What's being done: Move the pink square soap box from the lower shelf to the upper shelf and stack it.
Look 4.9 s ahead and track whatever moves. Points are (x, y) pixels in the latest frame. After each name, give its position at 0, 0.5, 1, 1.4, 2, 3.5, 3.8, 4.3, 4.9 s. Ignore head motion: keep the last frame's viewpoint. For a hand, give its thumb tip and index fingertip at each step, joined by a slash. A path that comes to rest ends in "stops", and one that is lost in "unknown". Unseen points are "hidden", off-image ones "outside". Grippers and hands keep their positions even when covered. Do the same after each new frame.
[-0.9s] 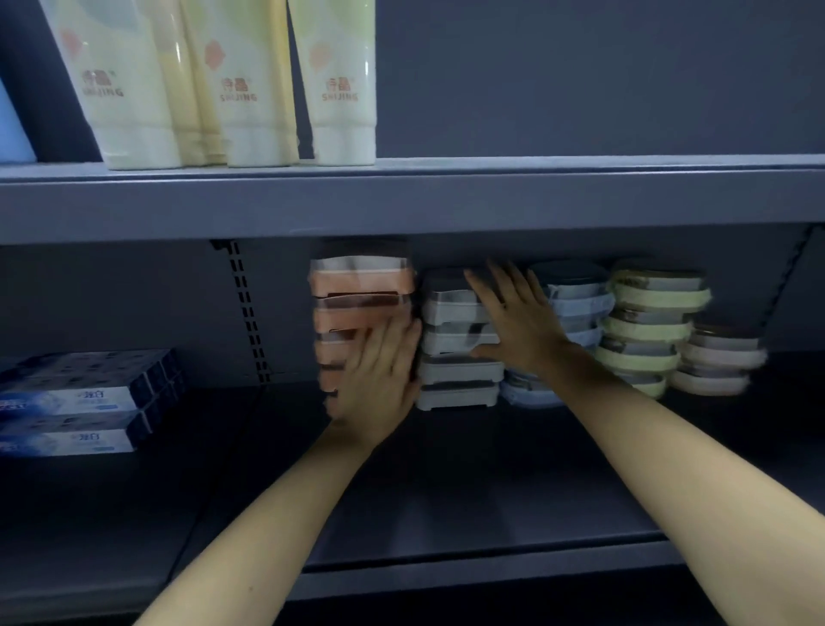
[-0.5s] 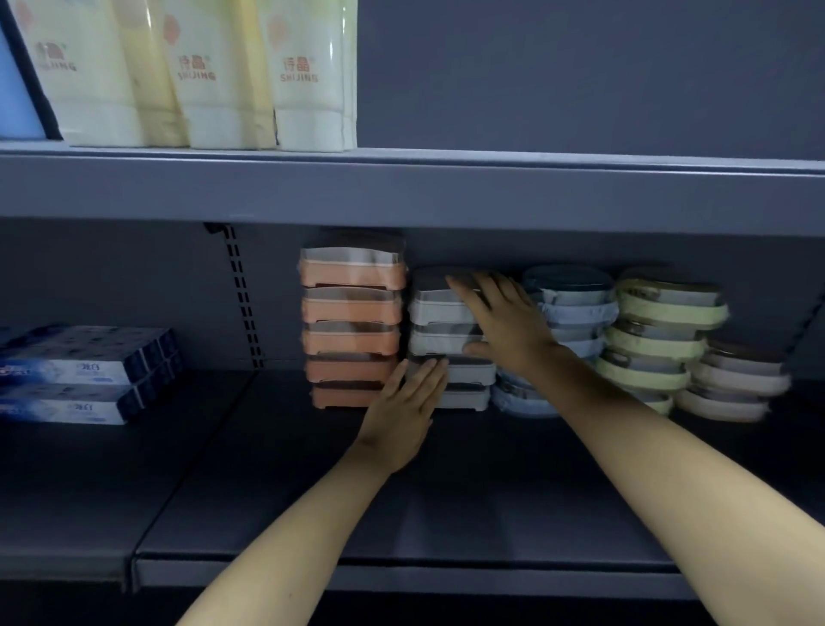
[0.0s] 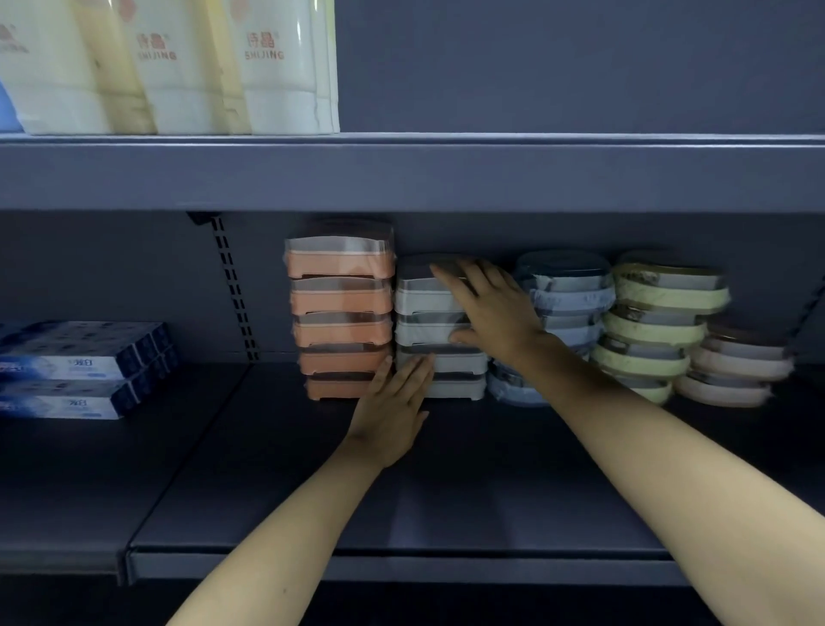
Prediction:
left hand: (429, 401)/(433, 356) (463, 411)/(473, 357) (524, 407)/(515, 365) (525, 409)/(510, 369) (540, 412)/(562, 367) (652, 359)/(630, 302) (671, 356)/(629, 305) (678, 346)/(664, 279) (674, 333)/(664, 265)
right hand: (454, 337)/(439, 265) (527, 338)/(538, 255) (568, 346)/(569, 265) (558, 344)/(558, 271) (600, 352)/(613, 266) (686, 331)/(726, 256) (681, 331)/(719, 258) (697, 335)/(722, 283) (708, 345)/(699, 296)

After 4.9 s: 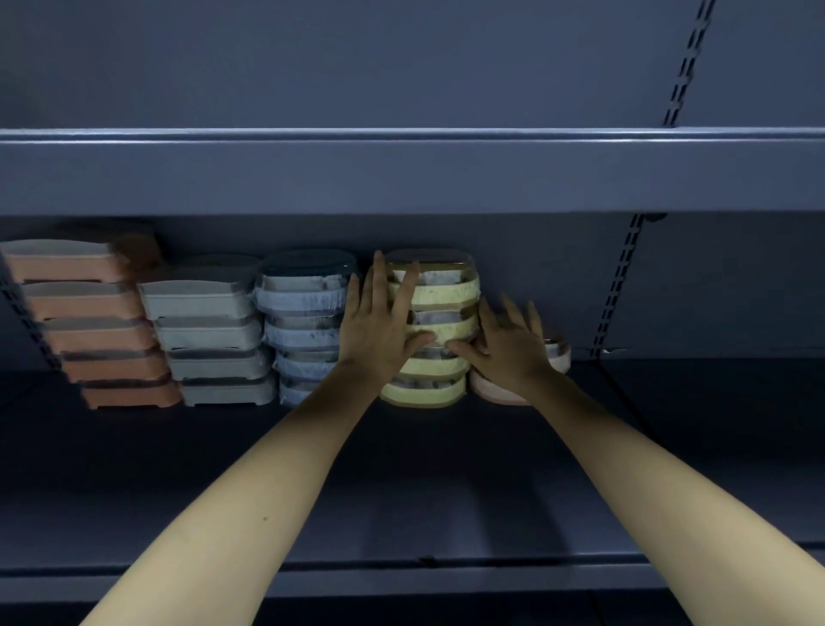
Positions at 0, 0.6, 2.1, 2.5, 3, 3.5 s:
left hand: (432, 332)/(410, 263) (438, 339)/(427, 257) (493, 402)/(513, 328) (510, 385)/(530, 328) (514, 373)/(514, 306) (369, 387)/(350, 316)
right hand: (450, 344)/(479, 293) (454, 360)/(482, 306) (534, 396)/(542, 325) (537, 389)/(544, 320) (525, 388)/(533, 320) (411, 399)/(417, 319)

